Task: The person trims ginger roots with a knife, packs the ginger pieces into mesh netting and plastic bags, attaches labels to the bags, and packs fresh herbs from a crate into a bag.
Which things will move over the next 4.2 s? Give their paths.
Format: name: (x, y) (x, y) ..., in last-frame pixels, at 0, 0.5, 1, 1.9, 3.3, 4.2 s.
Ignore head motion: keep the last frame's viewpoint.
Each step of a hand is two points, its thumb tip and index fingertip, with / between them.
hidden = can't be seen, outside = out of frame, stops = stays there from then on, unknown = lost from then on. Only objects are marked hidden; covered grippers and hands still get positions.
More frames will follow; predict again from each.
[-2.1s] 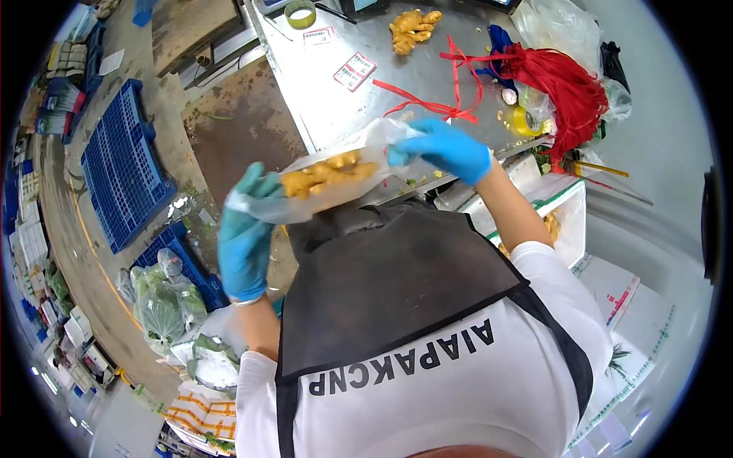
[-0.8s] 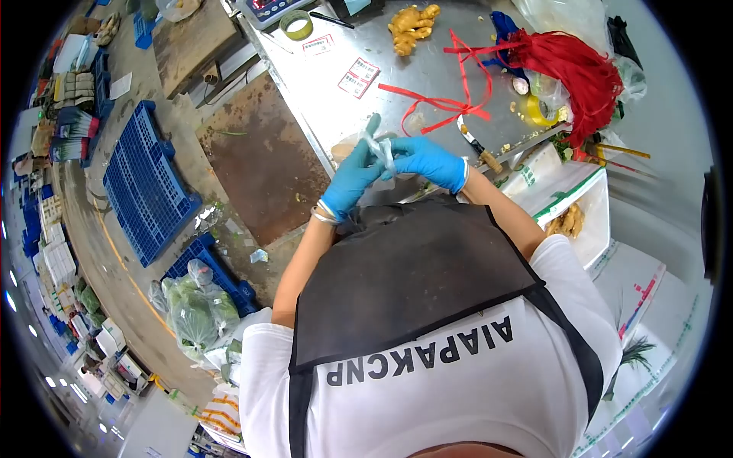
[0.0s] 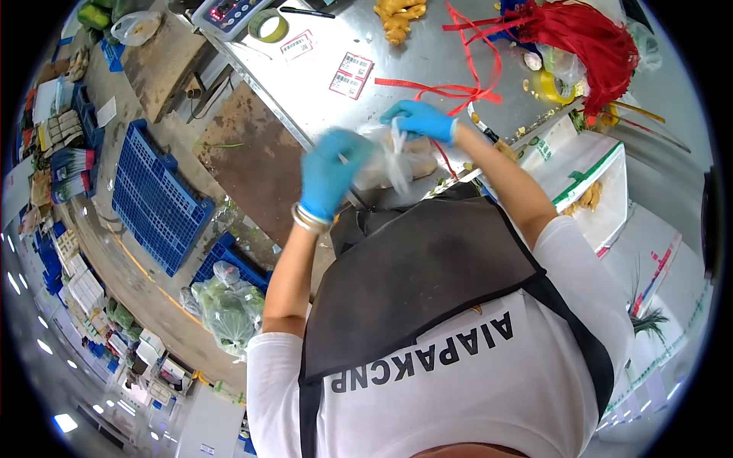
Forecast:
clear plastic bag of ginger: (395, 160) (386, 157) (386, 157) (380, 168) (312, 290) (196, 242)
red-bordered barcode label: (347, 85) (353, 85) (360, 93) (395, 159) hidden hidden
white label backing paper: hidden (354, 75) (364, 62) (326, 57) stops
left hand: (370, 149)/(364, 143) (352, 85)/(346, 80) (356, 96)/(357, 87) (379, 195)/(389, 185) (298, 302)/(303, 296) (193, 255)/(194, 251)
right hand: (398, 125)/(390, 124) (355, 72)/(357, 62) (383, 55)/(380, 57) (424, 188)/(407, 177) (295, 191)/(286, 182) (294, 182)/(289, 178)

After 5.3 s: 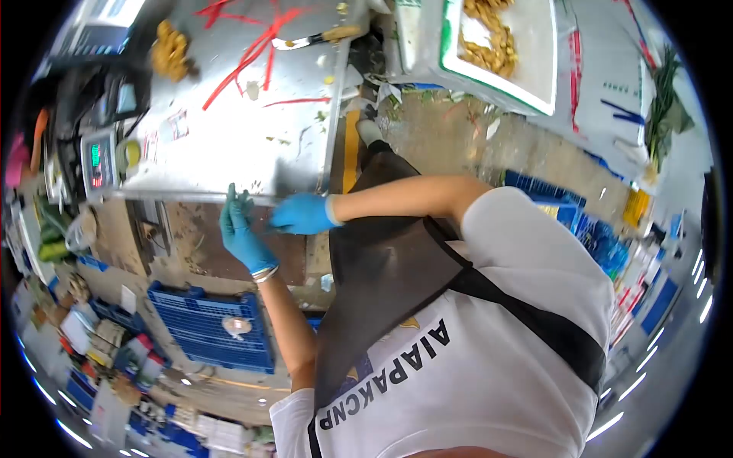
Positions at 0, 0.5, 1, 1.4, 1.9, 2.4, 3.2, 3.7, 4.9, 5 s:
clear plastic bag: hidden (350, 88) (368, 98) (417, 107) (411, 66) (430, 39) (465, 35) (463, 2) (444, 40) (448, 43)
large branched ginger root: hidden hidden hidden hidden hidden hidden outside outside (437, 26) (436, 25)
lobed ginger piece: hidden hidden hidden hidden hidden hidden hidden (540, 17) (511, 39) (503, 42)
left hand: (233, 205)/(232, 190) (335, 152)/(319, 150) (336, 152)/(319, 152) (336, 153)/(320, 151) (392, 89)/(385, 91) (350, 36)/(334, 44) (487, 62)/(493, 46) outside (455, 14)/(449, 17) (452, 11)/(448, 15)
right hand: (285, 231)/(274, 229) (355, 82)/(352, 97) (380, 84)/(379, 91) (464, 109)/(460, 109) (466, 87)/(454, 75) outside outside (558, 1)/outside (519, 40)/(505, 35) (513, 45)/(509, 38)

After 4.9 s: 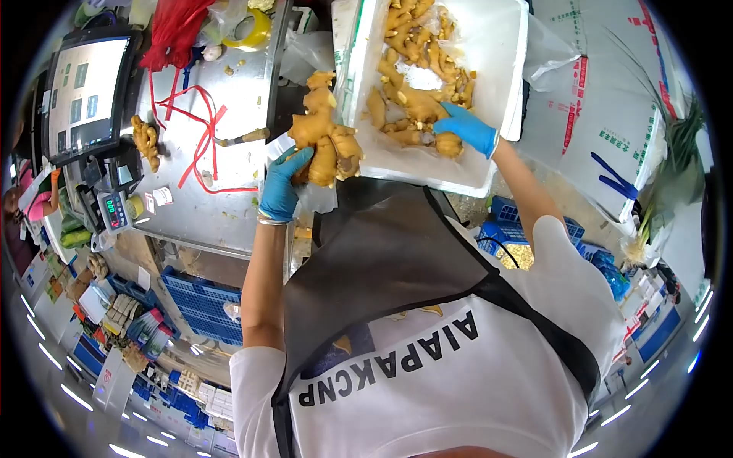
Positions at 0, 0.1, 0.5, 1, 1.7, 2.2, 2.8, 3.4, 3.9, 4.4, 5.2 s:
clear plastic bag: (304, 177) (305, 182) (291, 167) (217, 194) (200, 234) (220, 197) (231, 195) (230, 200) (231, 200) (209, 220) (217, 209)
large branched ginger root: (325, 133) (323, 132) (335, 143) (285, 96) (230, 206) (206, 185) stops
knobby ginger root: hidden hidden hidden hidden hidden hidden hidden (396, 71) (451, 50) (354, 143) (255, 238)
left hand: (309, 149)/(315, 141) (304, 149)/(311, 142) (304, 164)/(313, 152) (207, 217)/(177, 199) (209, 270)/(189, 268) (227, 248)/(219, 249) (233, 241)/(229, 239) (239, 246)/(232, 237) (224, 240)/(219, 249) (354, 146)/(362, 142) (224, 249)/(225, 247)
right hand: (435, 124)/(429, 109) (435, 123)/(442, 106) (335, 81)/(332, 80) (285, 107)/(284, 104) (214, 210)/(221, 204) (209, 214)/(218, 215) (428, 8)/outside (388, 75)/(400, 75) (443, 60)/(444, 62) (367, 135)/(361, 129) (245, 232)/(256, 234)

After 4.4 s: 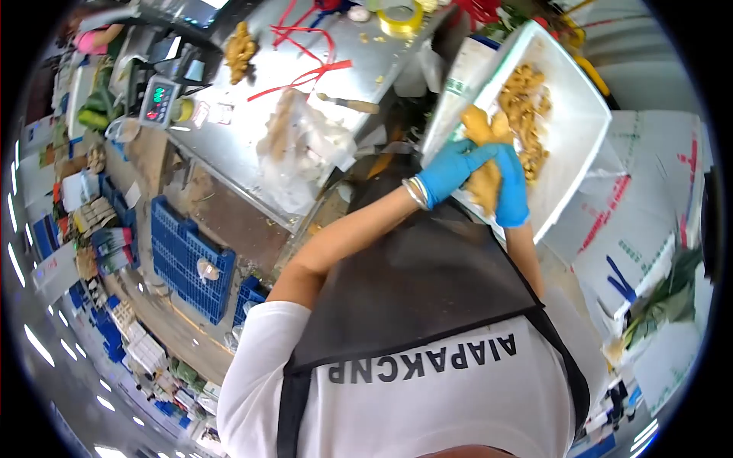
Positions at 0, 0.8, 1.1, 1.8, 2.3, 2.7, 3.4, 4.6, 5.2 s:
clear plastic bag: (300, 149) (292, 149) (262, 176) (232, 235) (232, 231) (236, 228) (228, 233) (233, 227) (233, 227)
large branched ginger root: (278, 126) (278, 126) (278, 131) (237, 221) (243, 223) stops
knobby ginger root: (486, 155) (333, 193) (268, 171) (233, 240) (237, 236) (236, 236) (220, 245) (218, 259) (242, 221)
small ginger chunk: hidden hidden hidden hidden hidden hidden (234, 232) (237, 237) (251, 187)
left hand: (485, 157)/(487, 158) (274, 192)/(277, 191) (228, 202)/(235, 205) (239, 257)/(243, 256) (245, 252)/(253, 253) (244, 246)/(251, 245) (240, 253)/(243, 249) (233, 254)/(236, 251) (255, 222)/(253, 220)
right hand: (497, 154)/(490, 148) (326, 183)/(331, 192) (283, 156)/(285, 148) (217, 204)/(222, 212) (228, 228)/(237, 235) (252, 228)/(252, 227) (226, 232)/(235, 237) (226, 244)/(236, 247) (243, 190)/(254, 187)

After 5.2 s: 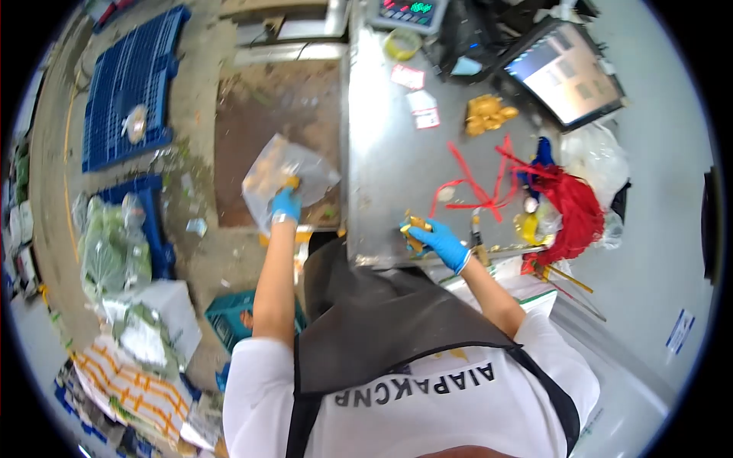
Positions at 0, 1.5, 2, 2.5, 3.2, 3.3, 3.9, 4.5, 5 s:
clear plastic bag: (286, 181) (383, 223) (446, 233) (445, 225) (440, 206) (425, 204) (446, 203) (445, 186) (428, 191)
large branched ginger root: (267, 168) (343, 212) hidden hidden hidden hidden hidden hidden hidden
knobby ginger root: (291, 183) (424, 234) hidden hidden hidden hidden hidden hidden hidden
small ginger chunk: (416, 232) (507, 237) stops
left hand: (296, 196)/(291, 188) (329, 286)/(341, 213) (446, 250)/(456, 214) (430, 231)/(437, 215) (444, 232)/(438, 219) (433, 240)/(419, 236) (447, 214)/(452, 178) (451, 207)/(447, 192) (440, 234)/(430, 226)
right hand: (413, 229)/(408, 228) (454, 186)/(453, 181) (452, 253)/(441, 237) (476, 203)/(471, 195) (466, 187)/(462, 180) (450, 170)/(447, 167) (459, 204)/(445, 190) (454, 195)/(449, 192) (437, 172)/(430, 169)

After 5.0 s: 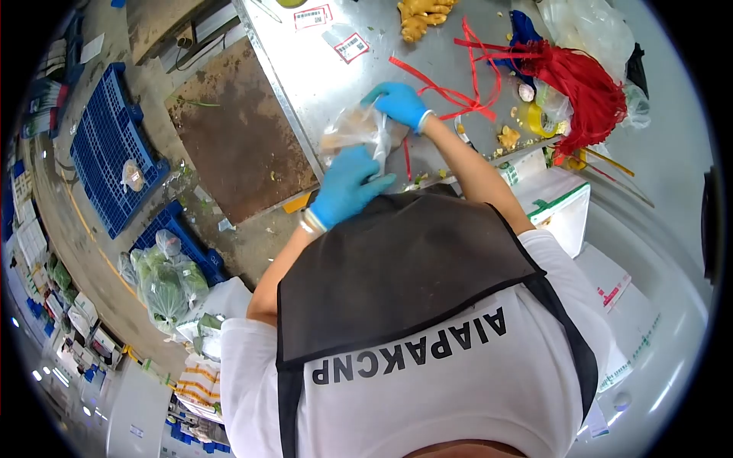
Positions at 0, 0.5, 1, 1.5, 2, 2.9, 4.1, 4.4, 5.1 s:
clear plastic bag: (361, 135) (357, 140) (357, 140) (357, 140) (357, 140) (367, 153) (157, 252) (92, 219) (245, 357)
red-bordered barcode label: (352, 48) (348, 49) (348, 94) (349, 104) (367, 81) hidden (107, 236) hidden hidden
white label backing paper: (339, 37) (338, 36) (338, 78) (339, 91) (333, 66) stops
large branched ginger root: hidden (352, 127) (352, 127) (352, 127) (352, 127) (358, 148) (163, 237) hidden hidden
left hand: (386, 179)/(371, 176) (317, 97)/(324, 95) (325, 71)/(336, 67) (334, 83)/(342, 79) (329, 64)/(337, 64) (367, 178)/(377, 161) (154, 239)/(154, 234) (110, 212)/(109, 207) (423, 251)/(429, 240)
right hand: (380, 101)/(373, 100) (354, 41)/(353, 16) (354, 81)/(339, 59) (359, 92)/(350, 83) (381, 67)/(373, 62) (359, 146)/(345, 122) (277, 224)/(273, 203) (295, 257)/(304, 234) (506, 297)/(522, 309)

